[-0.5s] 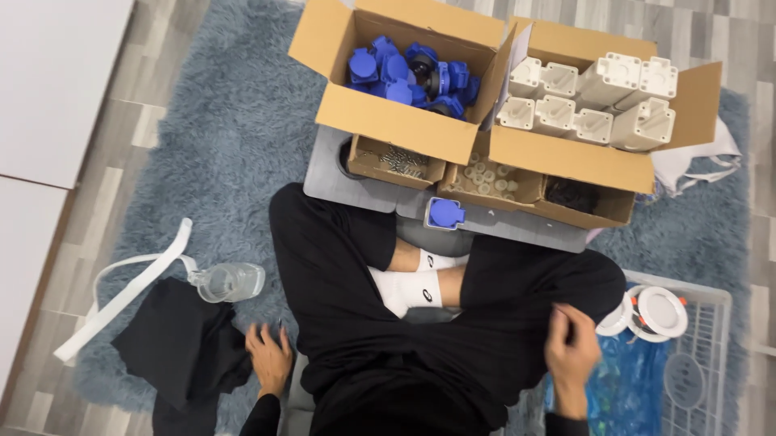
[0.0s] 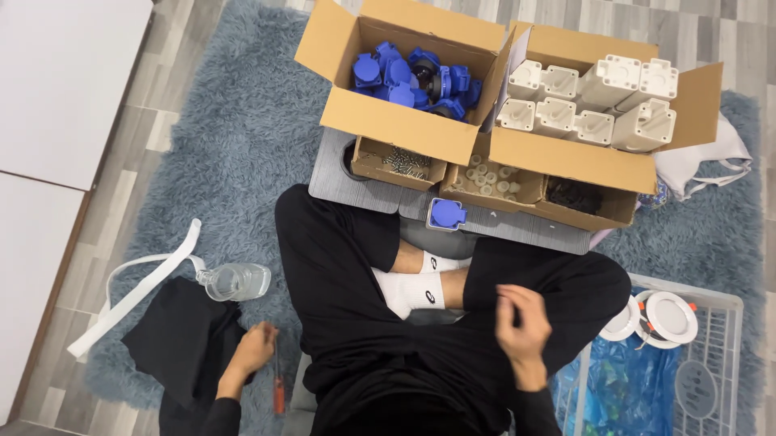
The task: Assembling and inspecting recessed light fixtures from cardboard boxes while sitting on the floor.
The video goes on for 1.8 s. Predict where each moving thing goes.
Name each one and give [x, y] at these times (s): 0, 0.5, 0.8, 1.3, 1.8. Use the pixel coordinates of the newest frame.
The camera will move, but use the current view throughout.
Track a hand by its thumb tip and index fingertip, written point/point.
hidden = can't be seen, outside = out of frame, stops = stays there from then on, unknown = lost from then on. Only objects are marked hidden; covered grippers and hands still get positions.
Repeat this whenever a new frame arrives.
screwdriver with orange handle: [278, 373] [277, 370] [273, 366] [298, 274] [446, 214]
left hand: [276, 331]/[272, 329] [293, 353]/[289, 337] [281, 352]/[280, 342] [282, 263]/[288, 253] [382, 230]/[393, 212]
right hand: [505, 298]/[504, 290] [428, 301]/[426, 294] [431, 300]/[429, 295] [384, 294]/[380, 267] [497, 222]/[514, 208]

